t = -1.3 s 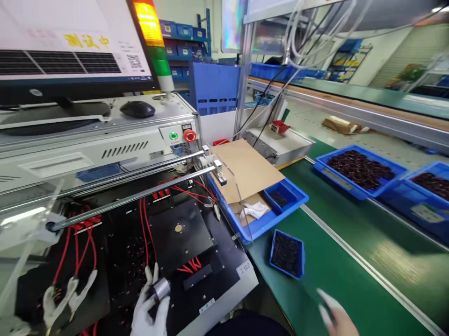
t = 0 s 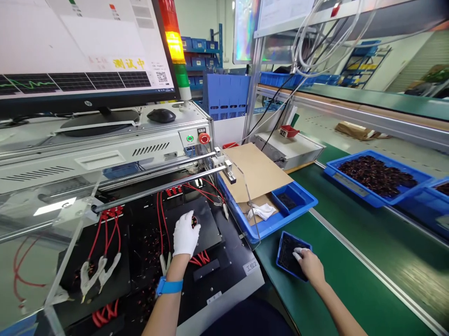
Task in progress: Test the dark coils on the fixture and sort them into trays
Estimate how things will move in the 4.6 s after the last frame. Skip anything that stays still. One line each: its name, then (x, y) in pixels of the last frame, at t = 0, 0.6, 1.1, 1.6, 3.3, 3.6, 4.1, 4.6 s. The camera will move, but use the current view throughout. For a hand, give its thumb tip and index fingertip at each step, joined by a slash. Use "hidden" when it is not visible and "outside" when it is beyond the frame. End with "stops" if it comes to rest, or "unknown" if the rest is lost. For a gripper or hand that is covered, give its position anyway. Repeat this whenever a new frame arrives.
left hand: (197, 224)/(193, 212) (197, 224)/(192, 211) (197, 226)/(194, 213) (197, 227)/(194, 213) (196, 227)/(178, 211) (197, 226)/(178, 212) (195, 232)/(183, 217) (189, 235)/(193, 229)
right hand: (297, 253)/(294, 252) (264, 244)/(264, 245) (197, 203)/(200, 206) (194, 205)/(197, 207) unknown

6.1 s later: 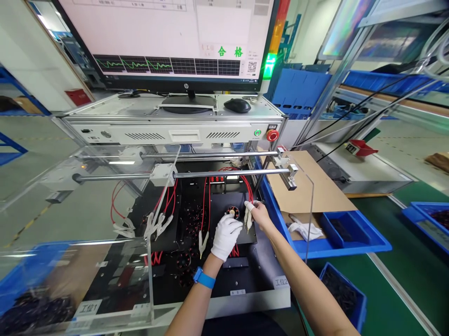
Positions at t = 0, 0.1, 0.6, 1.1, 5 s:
left hand: (240, 226)/(244, 226) (240, 226)/(244, 226) (238, 225)/(242, 225) (214, 236)/(211, 227) unknown
right hand: (245, 202)/(246, 206) (245, 202)/(246, 206) (251, 205)/(253, 206) (255, 204)/(259, 202) (133, 260)/(142, 261)

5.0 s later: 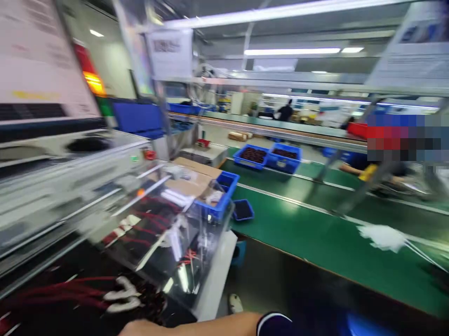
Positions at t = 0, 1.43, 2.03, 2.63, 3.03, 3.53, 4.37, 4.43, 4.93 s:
right hand: outside (244, 211)/(243, 212) unknown

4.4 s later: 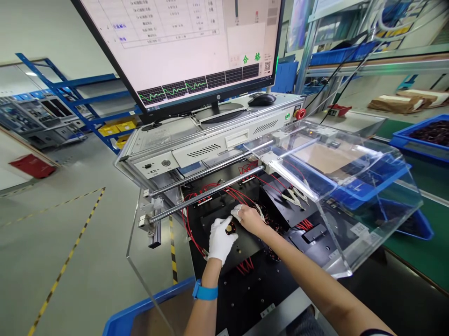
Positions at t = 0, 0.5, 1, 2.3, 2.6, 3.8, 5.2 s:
white test clip with red lead: hidden hidden hidden (264, 201) (261, 202) (237, 222) (239, 229)
white test clip with red lead: (259, 218) (259, 218) (259, 218) (259, 218) (259, 218) (259, 218) (245, 226)
left hand: (234, 234)/(231, 216) (235, 234)/(217, 211) (234, 234)/(217, 212) (230, 242)/(232, 231) unknown
right hand: (239, 216)/(233, 216) (228, 219)/(227, 222) (229, 221)/(226, 222) (251, 214)/(256, 196) (252, 210)/(252, 198) (230, 210)/(234, 209) (243, 213)/(249, 205)

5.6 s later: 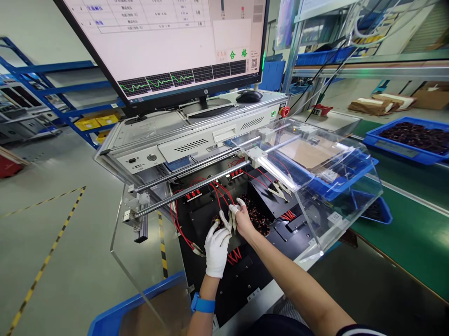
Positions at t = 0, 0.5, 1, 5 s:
left hand: (226, 236)/(231, 232) (227, 234)/(232, 230) (199, 249)/(197, 246) unknown
right hand: (232, 206)/(237, 198) (232, 204)/(237, 197) (218, 231)/(208, 230) outside

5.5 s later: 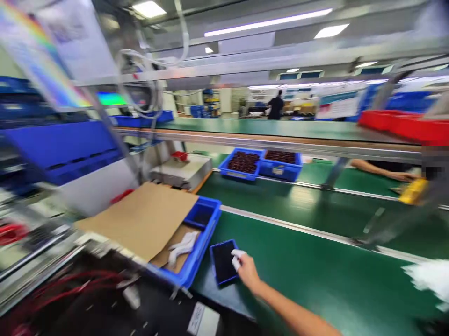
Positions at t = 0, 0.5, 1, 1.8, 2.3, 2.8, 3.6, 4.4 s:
right hand: (234, 262)/(229, 255) (222, 257)/(220, 254) (217, 255)/(218, 251) outside outside outside outside outside

